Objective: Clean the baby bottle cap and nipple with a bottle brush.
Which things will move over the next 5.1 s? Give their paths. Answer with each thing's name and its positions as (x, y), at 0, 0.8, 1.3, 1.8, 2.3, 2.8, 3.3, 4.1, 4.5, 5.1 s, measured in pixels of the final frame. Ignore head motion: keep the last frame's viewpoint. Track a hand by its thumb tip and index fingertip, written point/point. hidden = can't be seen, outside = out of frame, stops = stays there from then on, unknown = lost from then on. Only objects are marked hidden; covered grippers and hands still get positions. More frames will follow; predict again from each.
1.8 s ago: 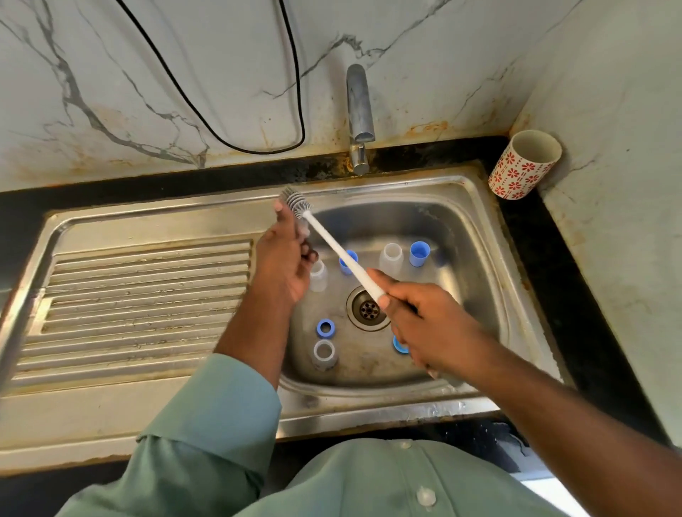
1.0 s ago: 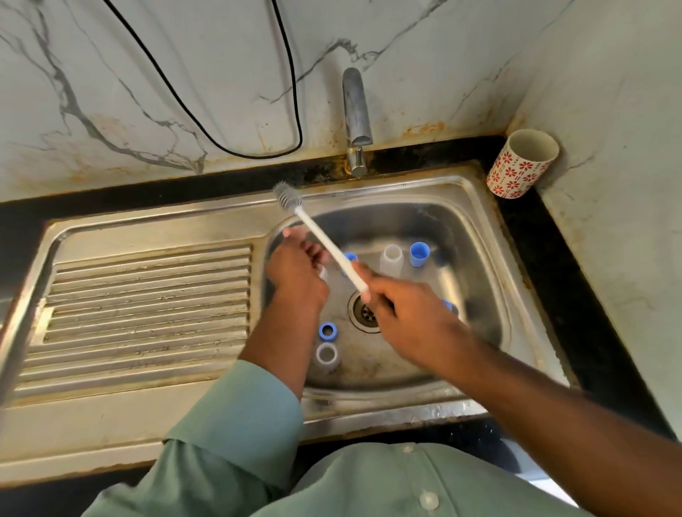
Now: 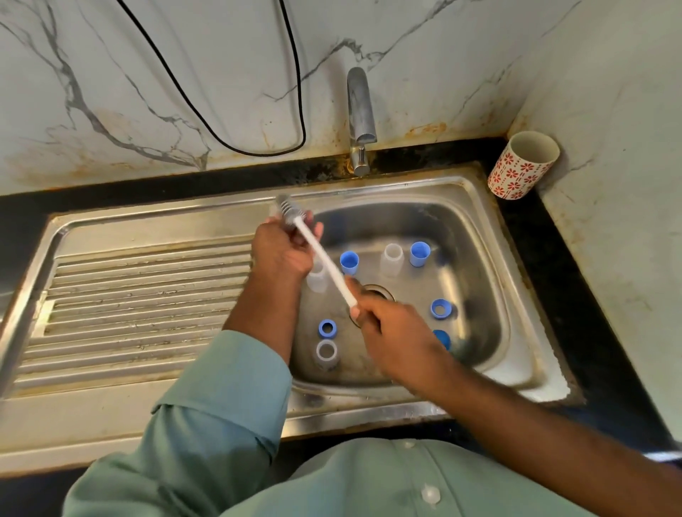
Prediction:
white bottle brush with grey bristles: (338, 280) (343, 287) (354, 297) (360, 288) (362, 297) (364, 283) (363, 290) (483, 275) (467, 276) (474, 273)
clear bottle nipple: (279, 214) (286, 220) (289, 223) (313, 221) (301, 227) (313, 231) (300, 218) (387, 275) (419, 295) (415, 293)
left hand: (288, 219)/(301, 209) (284, 218)/(300, 206) (296, 222)/(313, 217) (320, 224)/(327, 223) (305, 227)/(318, 218) (320, 237)/(329, 229) (301, 227)/(313, 220) (421, 296)/(415, 300) (426, 298)/(416, 280) (417, 288)/(415, 291)
right hand: (354, 303)/(336, 274) (361, 313)/(342, 287) (370, 322)/(352, 305) (370, 308)/(355, 287) (382, 342)/(369, 298) (386, 322)/(377, 278) (387, 330)/(374, 286) (496, 303)/(488, 275) (475, 297)/(468, 272) (482, 297)/(476, 270)

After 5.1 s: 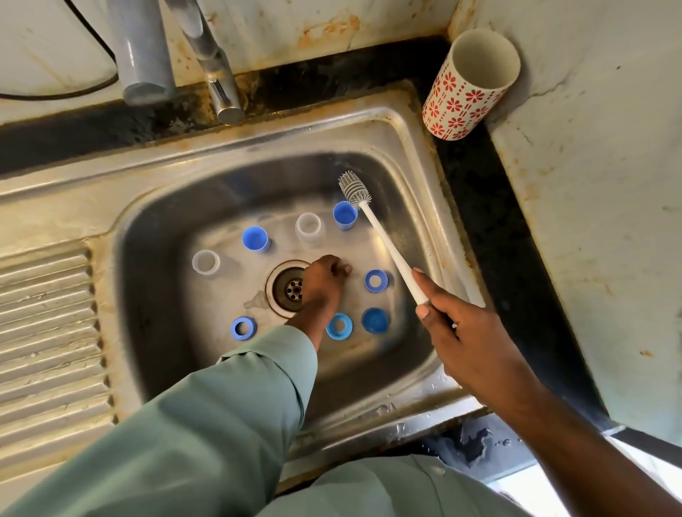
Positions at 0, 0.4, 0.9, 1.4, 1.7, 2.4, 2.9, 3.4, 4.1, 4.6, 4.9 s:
white bottle brush with grey bristles: (405, 271) (411, 264) (416, 262) (439, 295) (394, 344) (281, 381) (260, 359) (266, 320) (248, 369) (246, 356) (242, 386)
blue bottle cap: (344, 214) (344, 214) (344, 214) (318, 196) (254, 222) (157, 244) (140, 252) (67, 247) (61, 254) (57, 270) (73, 293)
left hand: (345, 263)/(344, 266) (338, 256)/(342, 264) (358, 215)/(354, 186) (326, 189)/(323, 193) (248, 210)/(265, 209) (140, 243)/(162, 229) (121, 257)/(155, 244) outside/(63, 237) outside outside outside
right hand: (415, 306)/(408, 265) (422, 300)/(413, 260) (428, 295)/(421, 253) (460, 353)/(459, 294) (441, 408)/(425, 340) (333, 407)/(310, 381) (308, 388)/(300, 352) (316, 349)/(337, 326) (291, 377)/(293, 411) (286, 389)/(318, 382) (293, 416)/(329, 422)

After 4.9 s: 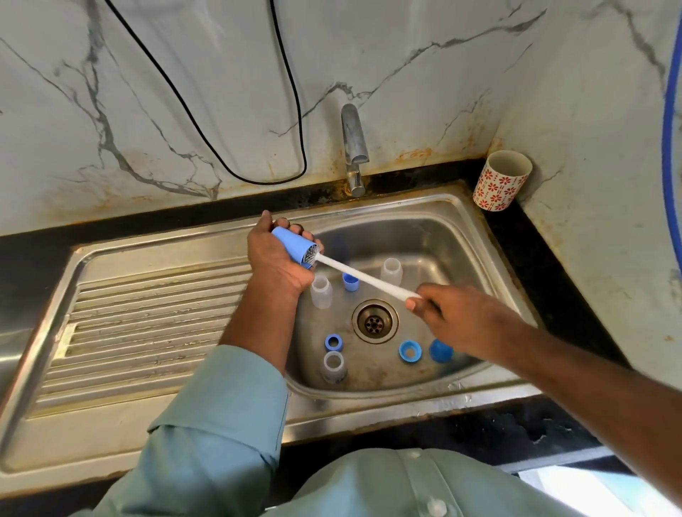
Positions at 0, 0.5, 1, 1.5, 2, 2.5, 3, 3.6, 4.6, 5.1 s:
white bottle brush with grey bristles: (379, 285) (372, 289) (368, 300) (364, 307) (373, 304) (365, 308) (347, 300) (356, 306) (338, 305) (329, 296)
blue bottle cap: (295, 246) (287, 250) (281, 257) (281, 257) (290, 261) (274, 257) (269, 261) (252, 258) (264, 265) (275, 265)
left hand: (272, 216)/(286, 229) (264, 216)/(282, 228) (257, 228)/(273, 236) (259, 228)/(280, 233) (261, 226)/(285, 238) (241, 209)/(277, 225) (234, 202)/(264, 219) (212, 227)/(244, 237) (206, 207)/(247, 224) (224, 215)/(252, 225)
right hand: (407, 300)/(424, 317) (399, 309)/(412, 331) (399, 317)/(422, 335) (395, 326)/(412, 347) (408, 324)/(427, 342) (390, 328)/(401, 343) (372, 322)/(386, 342) (377, 329)/(393, 353) (363, 321)/(374, 337) (350, 315)/(363, 338)

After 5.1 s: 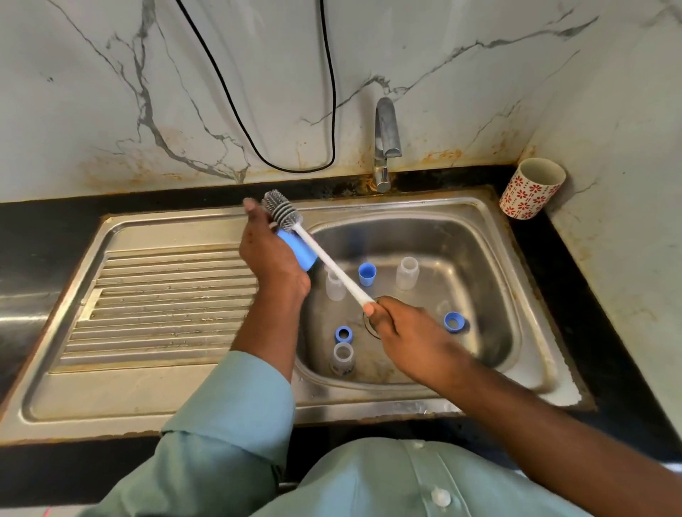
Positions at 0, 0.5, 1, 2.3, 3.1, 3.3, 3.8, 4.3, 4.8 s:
white bottle brush with grey bristles: (350, 285) (361, 291) (359, 286) (386, 273) (360, 281) (356, 281) (361, 273) (359, 274) (363, 270)
blue bottle cap: (298, 249) (285, 247) (294, 236) (316, 238) (277, 246) (281, 238) (273, 219) (279, 216) (293, 218)
left hand: (255, 196)/(280, 209) (234, 198)/(268, 214) (276, 208)/(290, 207) (303, 217)/(329, 232) (261, 205)/(284, 221) (247, 199)/(285, 213) (269, 192)/(281, 195) (250, 185)/(285, 197) (287, 191)/(297, 194)
right hand: (370, 305)/(379, 329) (383, 308)/(394, 334) (377, 304)/(383, 323) (399, 295)/(408, 311) (384, 304)/(364, 264) (374, 307)/(354, 267) (379, 302)/(362, 269) (374, 305)/(355, 283) (378, 300)/(362, 260)

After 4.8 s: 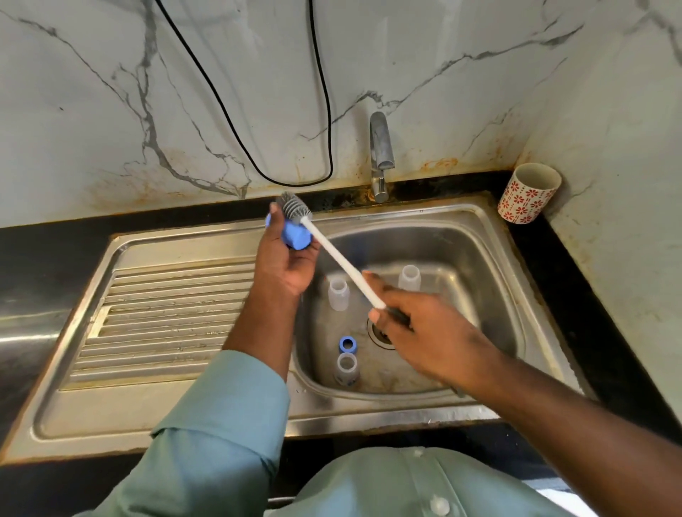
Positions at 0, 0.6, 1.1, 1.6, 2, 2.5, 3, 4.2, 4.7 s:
white bottle brush with grey bristles: (359, 280) (372, 295) (362, 288) (377, 278) (382, 292) (371, 286) (456, 287) (470, 269) (449, 291)
blue bottle cap: (291, 231) (298, 235) (306, 245) (327, 241) (302, 232) (301, 229) (369, 222) (443, 279) (443, 279)
blue bottle cap: (369, 282) (369, 282) (369, 282) (369, 282) (369, 282) (369, 282) (369, 282) hidden (362, 262)
left hand: (284, 206)/(295, 208) (284, 214)/(307, 219) (281, 211)/(312, 224) (309, 215)/(327, 225) (291, 214)/(311, 226) (297, 210)/(308, 217) (358, 205)/(364, 221) (382, 276)/(382, 259) (365, 254)/(371, 258)
right hand: (375, 309)/(358, 271) (386, 326)/(370, 284) (379, 322)/(362, 282) (397, 313)/(382, 276) (399, 333)/(384, 290) (386, 318)/(371, 279) (469, 326)/(463, 289) (474, 296)/(476, 267) (463, 327)/(455, 286)

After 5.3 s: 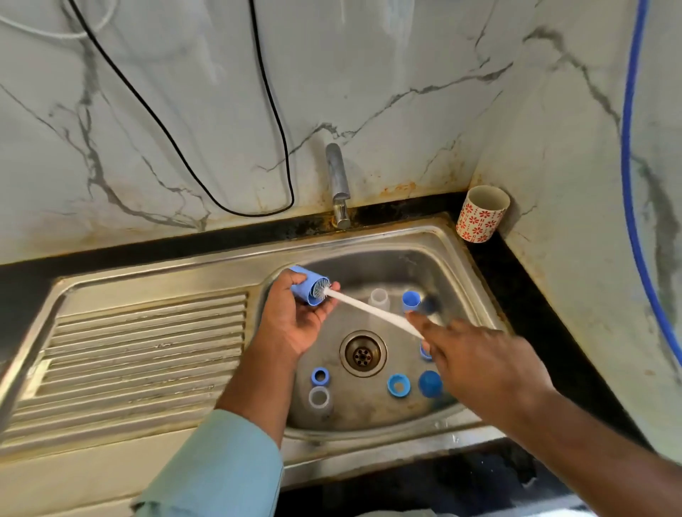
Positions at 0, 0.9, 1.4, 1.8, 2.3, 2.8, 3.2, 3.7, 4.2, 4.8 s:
white bottle brush with grey bristles: (392, 319) (355, 331) (355, 305) (363, 302) (368, 315) (336, 335) (348, 332) (352, 319) (336, 328) (366, 311)
blue bottle cap: (309, 287) (274, 267) (268, 257) (270, 268) (277, 269) (259, 281) (270, 281) (270, 302) (250, 269) (264, 280)
left hand: (311, 278)/(317, 275) (260, 234)/(280, 252) (247, 231)/(267, 241) (255, 241)/(258, 247) (271, 245)/(270, 250) (257, 258)/(262, 265) (278, 271)/(271, 273) (273, 281)/(270, 283) (243, 247)/(252, 253) (254, 258)/(265, 259)
right hand: (416, 341)/(397, 300) (383, 325)/(382, 368) (377, 326)/(385, 333) (381, 314)/(390, 326) (393, 333)/(387, 338) (365, 359)/(356, 353) (371, 340)/(372, 326) (374, 325)/(375, 322) (355, 334)/(351, 362) (391, 338)/(380, 312)

